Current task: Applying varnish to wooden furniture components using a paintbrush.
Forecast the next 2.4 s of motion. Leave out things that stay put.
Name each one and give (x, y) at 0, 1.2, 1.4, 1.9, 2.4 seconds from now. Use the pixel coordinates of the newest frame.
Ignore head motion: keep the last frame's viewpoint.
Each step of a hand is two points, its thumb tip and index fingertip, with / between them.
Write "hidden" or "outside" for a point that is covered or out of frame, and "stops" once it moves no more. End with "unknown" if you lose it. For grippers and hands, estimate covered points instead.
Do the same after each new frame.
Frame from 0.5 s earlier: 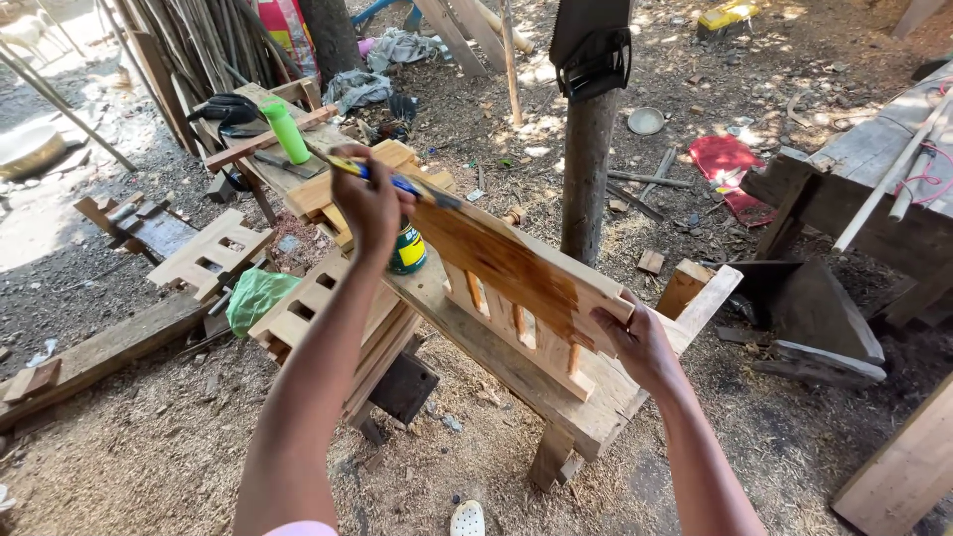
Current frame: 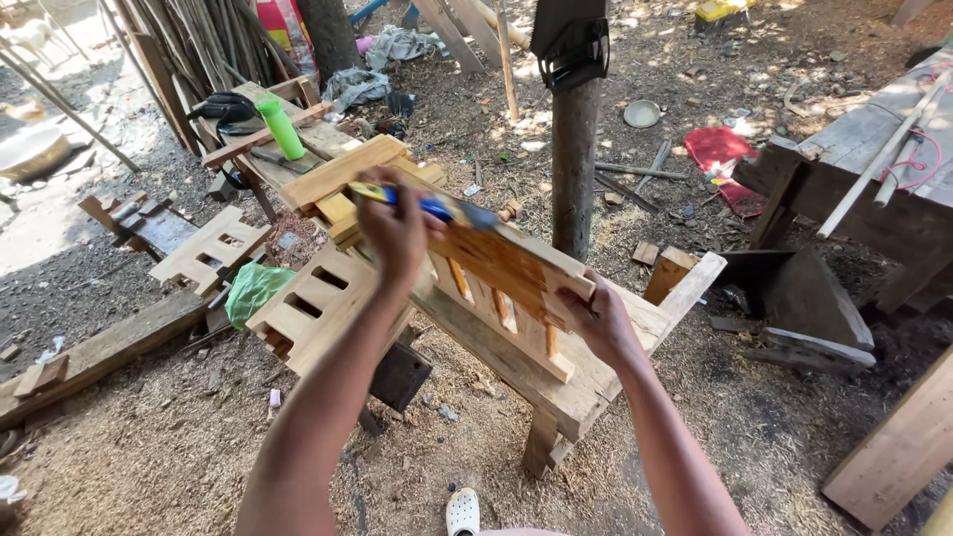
blue and yellow paintbrush: (429, 207) (463, 228) (506, 250) (514, 261) (461, 238)
left hand: (407, 180)/(404, 179) (454, 206)/(449, 206) (478, 216)/(471, 216) (501, 232)/(495, 231) (461, 221)/(455, 215)

